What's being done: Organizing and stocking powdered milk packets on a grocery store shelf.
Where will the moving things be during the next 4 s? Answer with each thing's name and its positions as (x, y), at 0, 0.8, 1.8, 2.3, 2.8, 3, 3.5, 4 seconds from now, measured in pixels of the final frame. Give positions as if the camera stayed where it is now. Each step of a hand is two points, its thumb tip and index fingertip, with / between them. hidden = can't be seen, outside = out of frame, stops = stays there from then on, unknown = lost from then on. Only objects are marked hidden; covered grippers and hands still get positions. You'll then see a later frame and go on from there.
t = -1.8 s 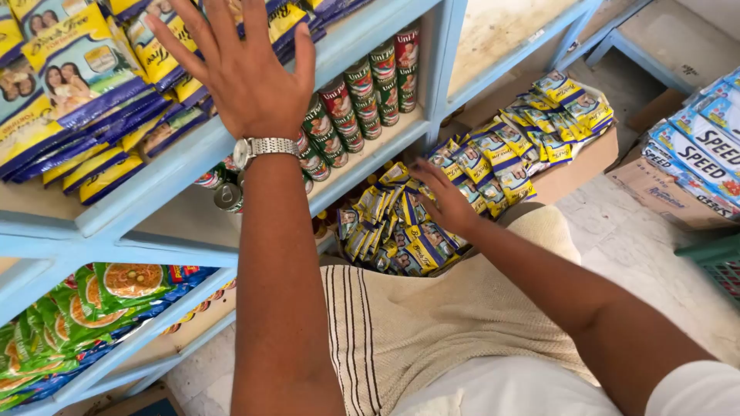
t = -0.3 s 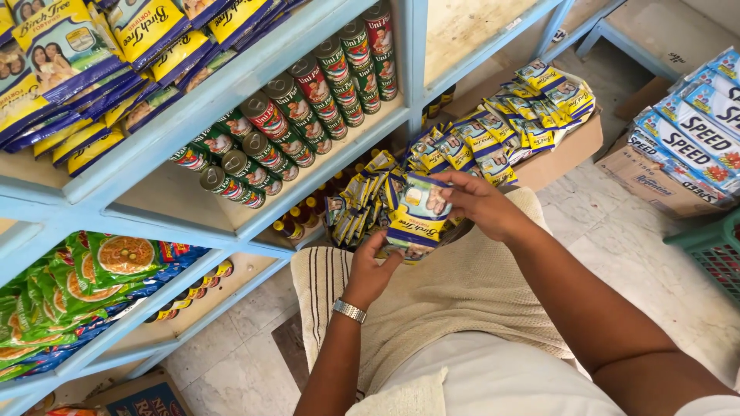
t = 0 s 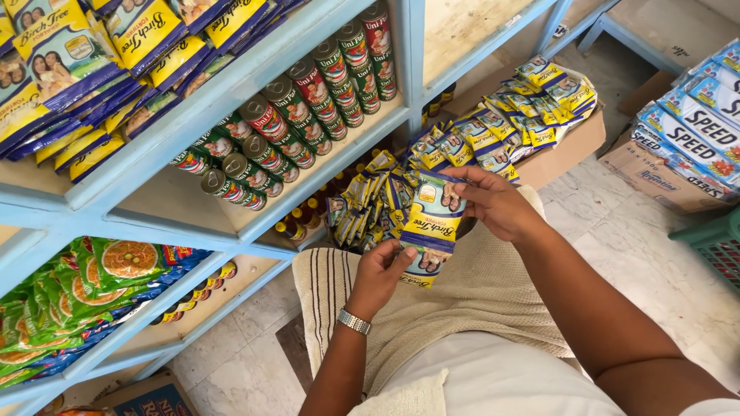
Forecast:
yellow and blue Birch Tree milk twin packet: (431, 229) (437, 232) (407, 237) (407, 265) (405, 264) (401, 257) (399, 250) (396, 256)
left hand: (413, 253)/(414, 253) (418, 259)/(427, 255) (395, 255)/(391, 248) (395, 261)/(388, 260) (390, 259)/(375, 254) (393, 256)/(387, 241) stops
right hand: (457, 185)/(443, 176) (465, 174)/(456, 161) (421, 259)/(407, 218) (419, 271)/(407, 240) (414, 268)/(409, 260) (409, 257)/(403, 253) (413, 250)/(408, 230) (410, 254)/(404, 233)

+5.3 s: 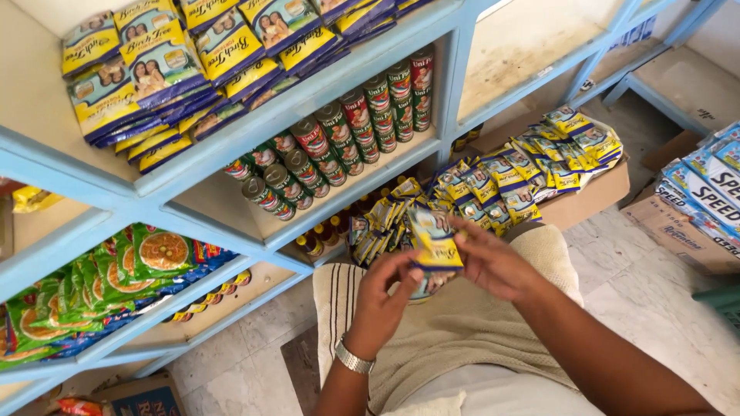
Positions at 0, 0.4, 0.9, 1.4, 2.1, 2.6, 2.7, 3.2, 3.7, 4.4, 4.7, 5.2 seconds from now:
yellow and blue Birch Tree milk twin packet: (435, 250) (420, 243) (413, 265) (419, 278) (412, 265) (414, 268) (414, 271) (411, 273) (429, 132) outside outside outside
left hand: (420, 276)/(421, 253) (395, 257)/(398, 250) (378, 255)/(389, 239) (400, 261)/(403, 248) (392, 260)/(402, 253) (382, 257)/(400, 260) (381, 260)/(399, 261) (390, 261)/(397, 255) (379, 147)/(367, 111) (403, 43)/outside (404, 41)/outside (406, 42)/outside
right hand: (459, 234)/(436, 226) (463, 226)/(441, 216) (435, 261)/(424, 231) (433, 266)/(421, 240) (433, 250)/(424, 238) (427, 266)/(421, 245) (425, 266)/(418, 244) (431, 270)/(422, 248) (471, 128)/(457, 111) outside outside outside

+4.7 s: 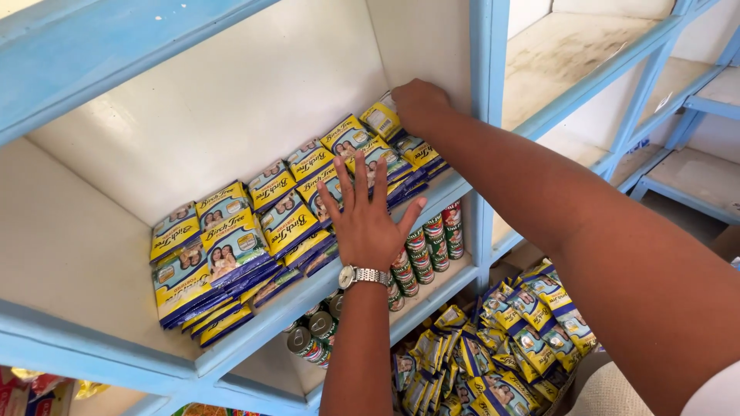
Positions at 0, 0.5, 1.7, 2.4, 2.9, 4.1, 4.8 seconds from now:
yellow and blue Birch Tree milk twin packet: hidden hidden hidden (489, 383) (486, 384) outside outside
left hand: (423, 199)/(379, 161) (424, 200)/(383, 160) (418, 206)/(382, 162) (478, 407)/(474, 380) (483, 413)/(463, 382) outside/(477, 387) outside
right hand: (399, 105)/(393, 101) (373, 127)/(367, 111) (394, 167)/(388, 160) (513, 402)/(497, 379) (507, 413)/(500, 411) (525, 411)/(518, 400) outside/(511, 390)

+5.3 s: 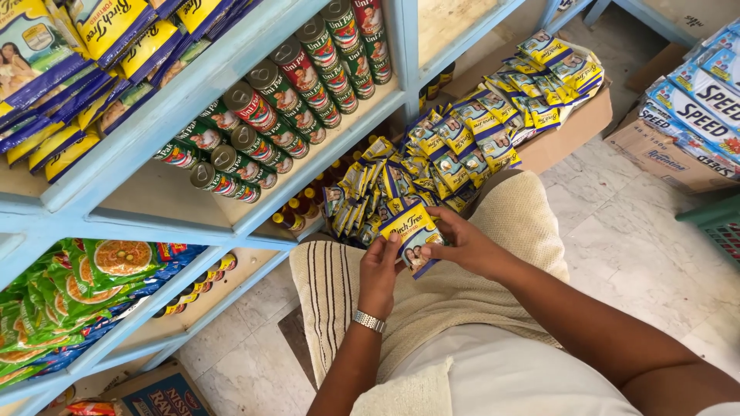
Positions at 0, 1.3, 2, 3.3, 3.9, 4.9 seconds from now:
yellow and blue Birch Tree milk twin packet: (414, 238) (409, 230) (398, 222) (393, 236) (391, 232) (373, 186)
left hand: (395, 237)/(403, 235) (409, 245)/(400, 225) (392, 241)/(384, 225) (364, 238)/(369, 216) (361, 235)/(367, 232) (335, 176)/(341, 162)
right hand: (423, 252)/(423, 213) (425, 237)/(423, 203) (419, 238)/(423, 191) (423, 232)/(404, 214) (417, 221)/(403, 202) (399, 179)/(381, 159)

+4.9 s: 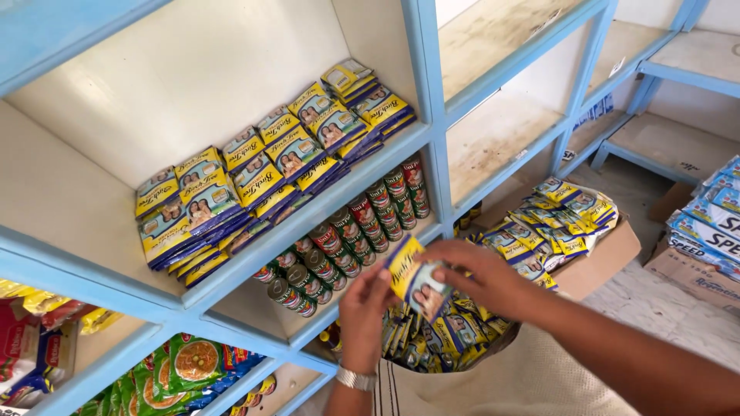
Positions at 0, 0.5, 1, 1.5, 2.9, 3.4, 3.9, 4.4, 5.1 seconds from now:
yellow and blue Birch Tree milk twin packet: (417, 278) (362, 93) (373, 109) (371, 111) (369, 109) (369, 109) hidden hidden hidden
left hand: (382, 274)/(385, 263) (373, 148)/(349, 117) (396, 148)/(371, 118) (397, 144)/(356, 110) (393, 144)/(337, 106) (392, 144)/(341, 103) (379, 138)/(347, 105) unknown
right hand: (436, 274)/(421, 259) (377, 94)/(360, 73) (379, 109)/(371, 92) (366, 110)/(361, 94) (344, 105)/(337, 86) (336, 81)/(325, 62) (408, 192)/(410, 162) (457, 331)/(447, 304) (457, 331)/(445, 303)

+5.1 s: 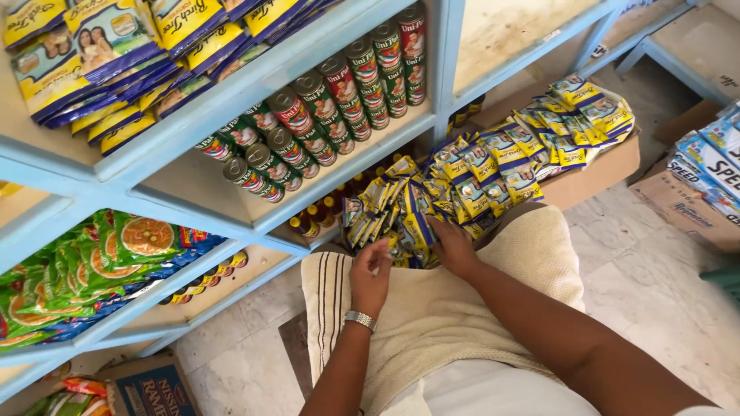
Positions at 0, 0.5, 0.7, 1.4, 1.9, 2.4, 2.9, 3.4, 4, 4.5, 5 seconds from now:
yellow and blue Birch Tree milk twin packet: (419, 233) (426, 251) (440, 266) (410, 242) (403, 246) (421, 279) (412, 253) (450, 270) (457, 292) (447, 291) (444, 300)
left hand: (389, 256)/(389, 243) (401, 243)/(401, 233) (425, 247)/(429, 251) (387, 235)/(389, 226) (375, 238)/(376, 231) (390, 244)/(409, 242) (379, 241)/(403, 228) (450, 281)/(448, 259) (454, 292)/(450, 268) (449, 297)/(446, 274) (434, 276)/(437, 276)
right hand: (435, 244)/(428, 215) (449, 258)/(429, 230) (466, 252)/(443, 231) (447, 250)/(443, 221) (440, 271)/(435, 240) (456, 303)/(439, 279) (462, 292)/(443, 277) (462, 261)/(460, 251) (461, 265)/(459, 263) (450, 278)/(448, 270) (446, 286)/(452, 286)

